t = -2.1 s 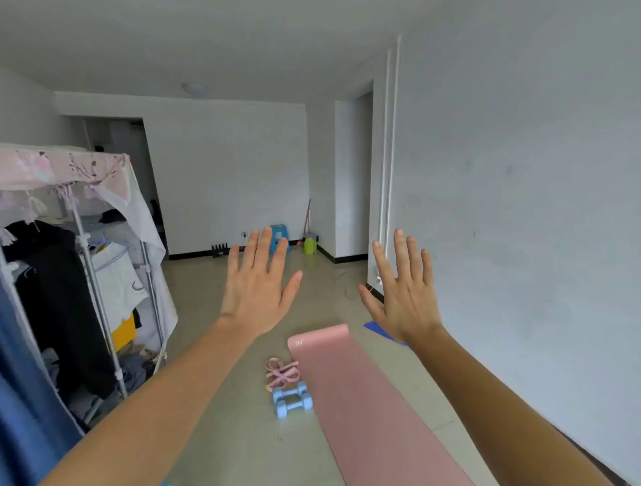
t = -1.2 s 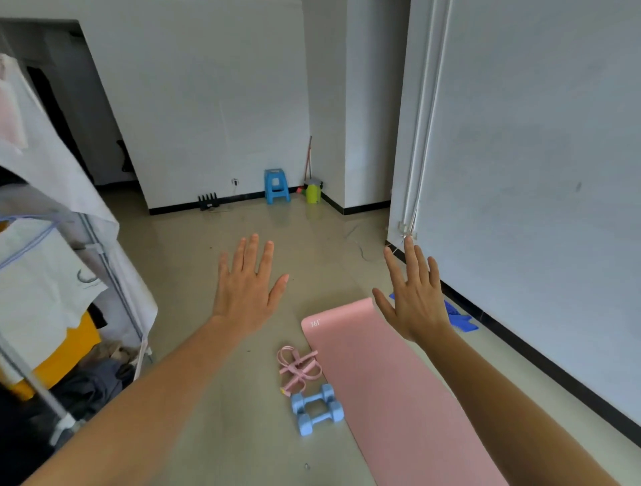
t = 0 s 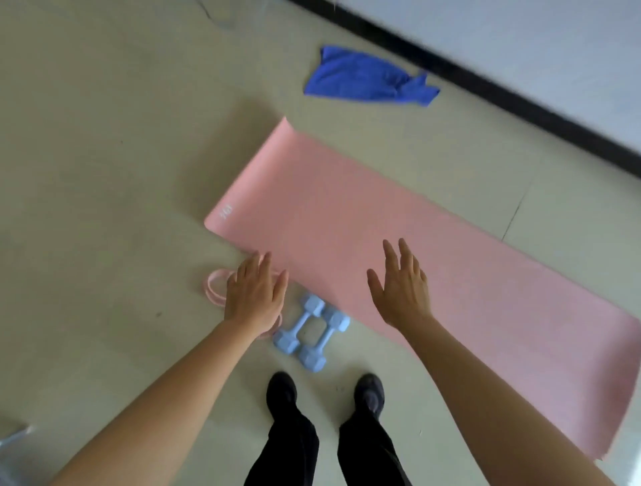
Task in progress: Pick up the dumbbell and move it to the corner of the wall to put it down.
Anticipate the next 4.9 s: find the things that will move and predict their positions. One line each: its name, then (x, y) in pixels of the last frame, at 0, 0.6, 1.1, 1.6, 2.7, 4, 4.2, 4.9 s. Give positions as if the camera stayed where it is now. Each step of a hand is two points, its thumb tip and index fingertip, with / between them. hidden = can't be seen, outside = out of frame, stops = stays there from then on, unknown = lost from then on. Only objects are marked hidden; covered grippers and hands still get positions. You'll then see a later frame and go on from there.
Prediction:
light blue dumbbell: (299, 324) (302, 320) (296, 342) (336, 345) hidden hidden hidden outside
light blue dumbbell: (324, 339) (327, 335) (352, 355) (527, 411) hidden hidden hidden outside
left hand: (285, 271)/(268, 254) (306, 323)/(299, 318) (302, 339)/(298, 339) (362, 312)/(352, 327) unknown
right hand: (372, 270)/(390, 242) (324, 341)/(328, 337) (344, 357)/(344, 350) (517, 369)/(494, 367) unknown

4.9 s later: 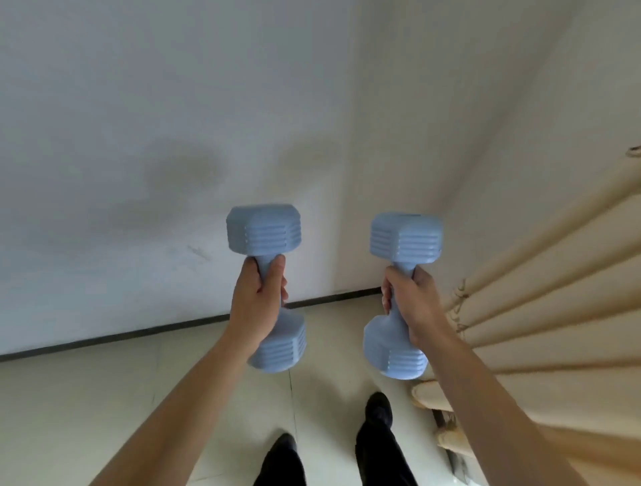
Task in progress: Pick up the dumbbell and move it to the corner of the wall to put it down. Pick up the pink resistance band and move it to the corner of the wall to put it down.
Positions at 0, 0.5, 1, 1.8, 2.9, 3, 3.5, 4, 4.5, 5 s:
light blue dumbbell: (269, 288) (304, 335) (312, 349) (321, 324) stops
light blue dumbbell: (402, 296) (363, 330) (349, 343) (345, 321) stops
left hand: (279, 257)/(276, 273) (310, 310)/(307, 319) (318, 335)/(316, 338) (317, 309)/(318, 309) unknown
right hand: (387, 281)/(390, 291) (351, 313)/(352, 315) (340, 336)/(341, 334) (345, 313)/(345, 306) outside outside unknown

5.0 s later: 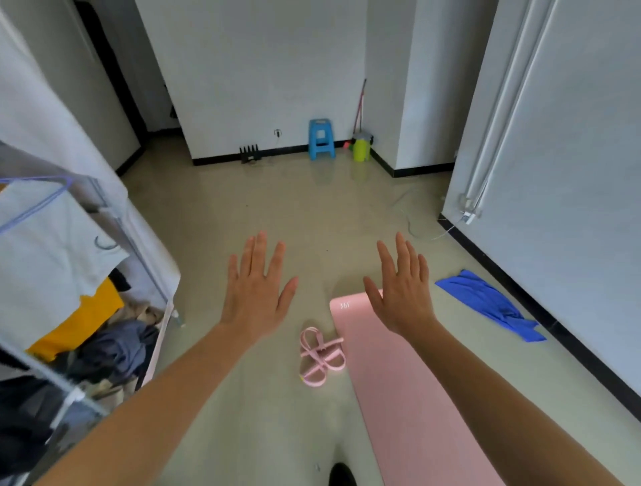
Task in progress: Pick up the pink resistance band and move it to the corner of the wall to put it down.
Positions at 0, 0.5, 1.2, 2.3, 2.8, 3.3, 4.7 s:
pink resistance band: (320, 356) (320, 356) (320, 356) (317, 337) (343, 235) (400, 217) hidden
left hand: (291, 278)/(276, 249) (281, 196)/(274, 182) (303, 286)/(305, 279) (300, 339)/(308, 329) (323, 238)/(338, 224) (374, 216)/(394, 195) unknown
right hand: (369, 276)/(384, 245) (333, 202)/(345, 184) (326, 294)/(339, 289) (326, 358)/(330, 351) (356, 264)/(361, 246) (401, 277)/(422, 240) unknown

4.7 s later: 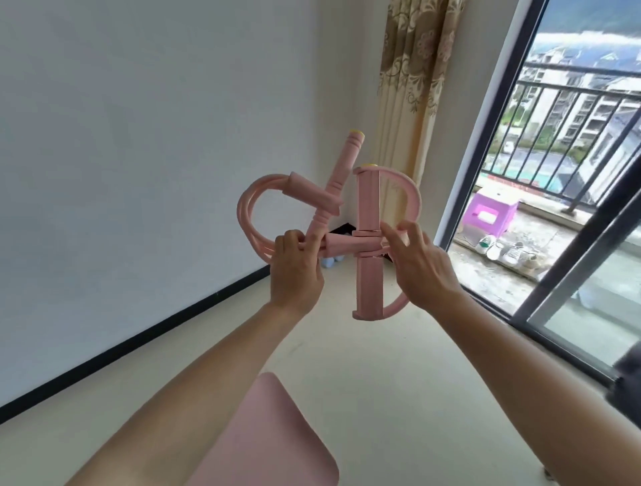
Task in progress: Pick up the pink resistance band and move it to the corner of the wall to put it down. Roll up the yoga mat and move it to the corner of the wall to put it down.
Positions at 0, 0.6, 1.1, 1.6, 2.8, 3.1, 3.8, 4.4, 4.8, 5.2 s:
pink resistance band: (335, 233) (326, 154) (298, 159) (301, 191) (305, 273) (292, 277) stops
left hand: (316, 258)/(318, 222) (314, 174)/(316, 154) (293, 172)/(293, 162) (299, 194)/(294, 189) (308, 277)/(303, 276) (300, 247)/(293, 246) (254, 109)/(241, 97) (294, 113)/(282, 97) (413, 156)/(422, 144) (469, 223)/(496, 221)
right hand: (404, 262)/(385, 228) (359, 176)/(350, 157) (323, 166)/(315, 154) (323, 190)/(315, 185) (322, 267)/(314, 263) (312, 242)/(311, 237) (275, 115)/(273, 101) (270, 112)/(258, 93) (337, 155)/(314, 136) (374, 227)/(347, 211)

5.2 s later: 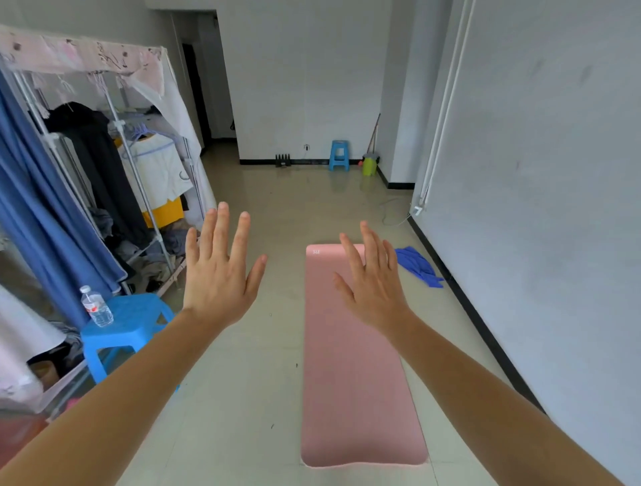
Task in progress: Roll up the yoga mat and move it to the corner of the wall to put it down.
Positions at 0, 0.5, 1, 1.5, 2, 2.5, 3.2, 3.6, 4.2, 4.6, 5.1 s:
pink yoga mat: (353, 351) (353, 351) (353, 351) (353, 351) (353, 351) (353, 351) (353, 351) (353, 351) (353, 351) (333, 260) (332, 265)
left hand: (260, 255)/(239, 217) (238, 192)/(229, 172) (215, 174)/(210, 163) (249, 156)/(249, 149) (273, 137)/(273, 131) (318, 141)/(324, 137) (347, 151)/(356, 150) (347, 173)/(355, 176) (330, 235)/(337, 235) (337, 249)/(344, 250) (339, 258)/(343, 262)
right hand: (337, 271)/(347, 237) (291, 202)/(301, 184) (261, 186)/(269, 176) (280, 171)/(290, 163) (294, 150)/(302, 144) (327, 155)/(337, 152) (345, 169)/(352, 167) (336, 182)/(342, 183) (317, 233)/(322, 237) (319, 248)/(326, 250) (326, 253)/(328, 261)

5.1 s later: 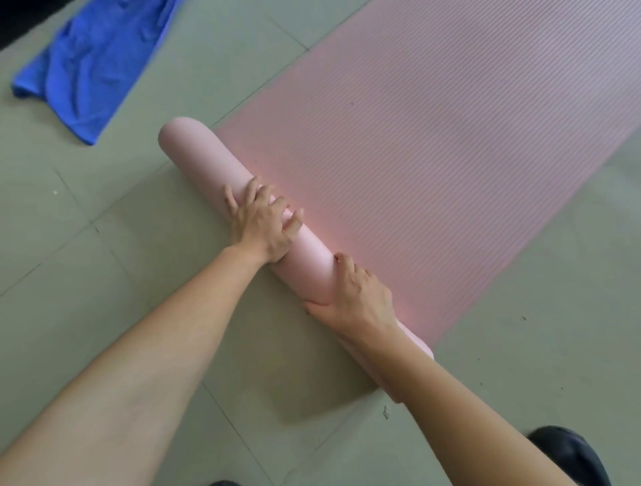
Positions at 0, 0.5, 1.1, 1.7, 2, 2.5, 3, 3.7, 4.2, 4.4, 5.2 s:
pink yoga mat: (371, 195) (386, 174) (415, 137) (453, 108) (463, 90) (490, 54) (484, 56) (474, 68) (479, 62) (474, 65) (489, 49)
left hand: (298, 211)/(283, 209) (355, 173)/(342, 157) (391, 157)/(376, 124) (460, 92)/(462, 72) (524, 64)/(507, 53) (603, 43)/(588, 36) (526, 78)/(596, 7) (561, 59)/(592, 1) (530, 33)/(569, 16) (515, 52)/(567, 7) (483, 42)/outside
right hand: (305, 301)/(338, 258) (365, 237)/(405, 204) (455, 178)/(468, 161) (501, 146)/(533, 105) (530, 111)/(577, 93) (591, 101)/(619, 92) (638, 49)/outside outside outside outside (585, 112)/(620, 39)

